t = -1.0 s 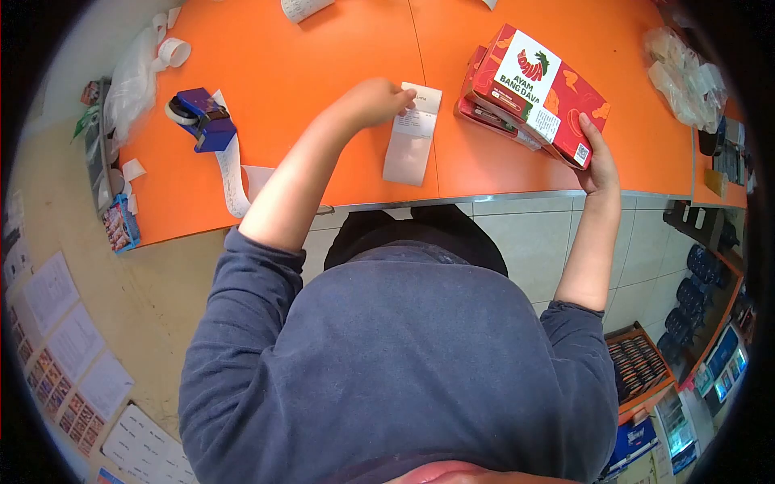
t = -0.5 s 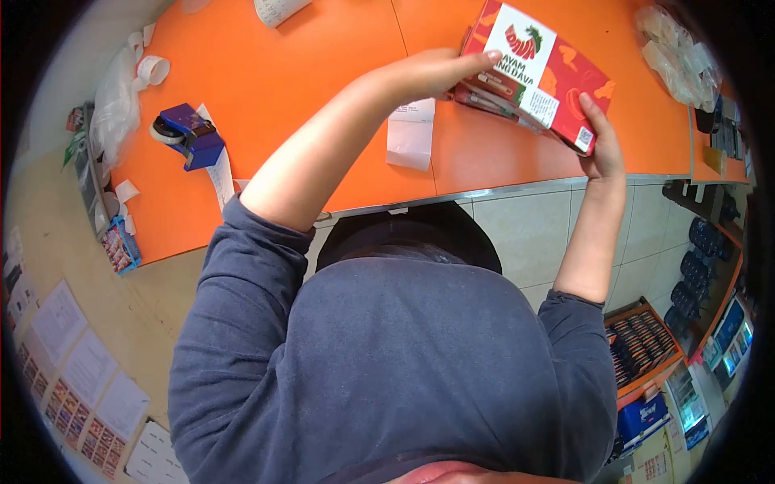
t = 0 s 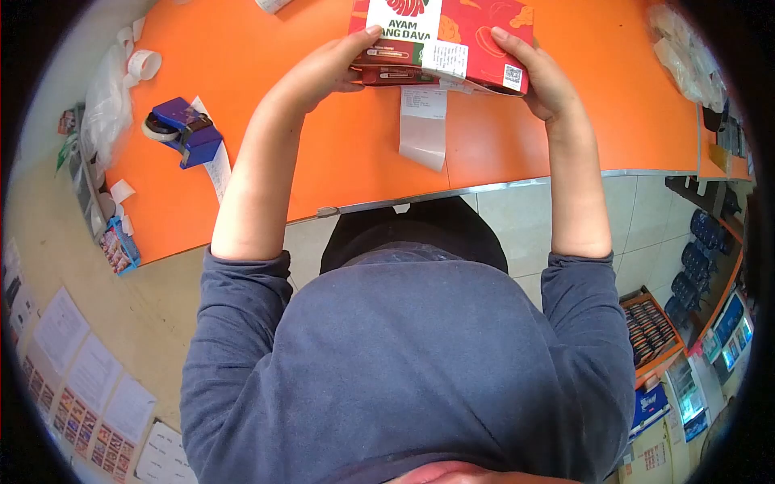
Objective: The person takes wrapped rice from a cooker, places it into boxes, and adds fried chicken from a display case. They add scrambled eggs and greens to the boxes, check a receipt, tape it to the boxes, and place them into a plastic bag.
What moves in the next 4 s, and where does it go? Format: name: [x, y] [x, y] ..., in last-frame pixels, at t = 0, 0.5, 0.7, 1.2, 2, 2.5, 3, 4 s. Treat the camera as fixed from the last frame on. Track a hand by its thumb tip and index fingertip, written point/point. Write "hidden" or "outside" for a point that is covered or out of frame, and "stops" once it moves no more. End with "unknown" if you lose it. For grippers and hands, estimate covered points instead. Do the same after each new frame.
clear plastic bag: hidden hidden hidden hidden [98, 105] [99, 149] [129, 305] [199, 318]
left hand: [380, 25]/[375, 42] [370, 39]/[372, 36] [367, 37]/[376, 38] [222, 217]/[225, 194] [144, 254]/[144, 245] [114, 226]/[120, 207] [137, 342]/[128, 312] [194, 329]/[166, 324]
right hand: [502, 31]/[493, 34] [502, 25]/[493, 34] [501, 25]/[492, 35] [188, 95]/[176, 86] [106, 107]/[107, 98] [109, 160]/[110, 158] [120, 264]/[113, 243] [194, 321]/[195, 316]

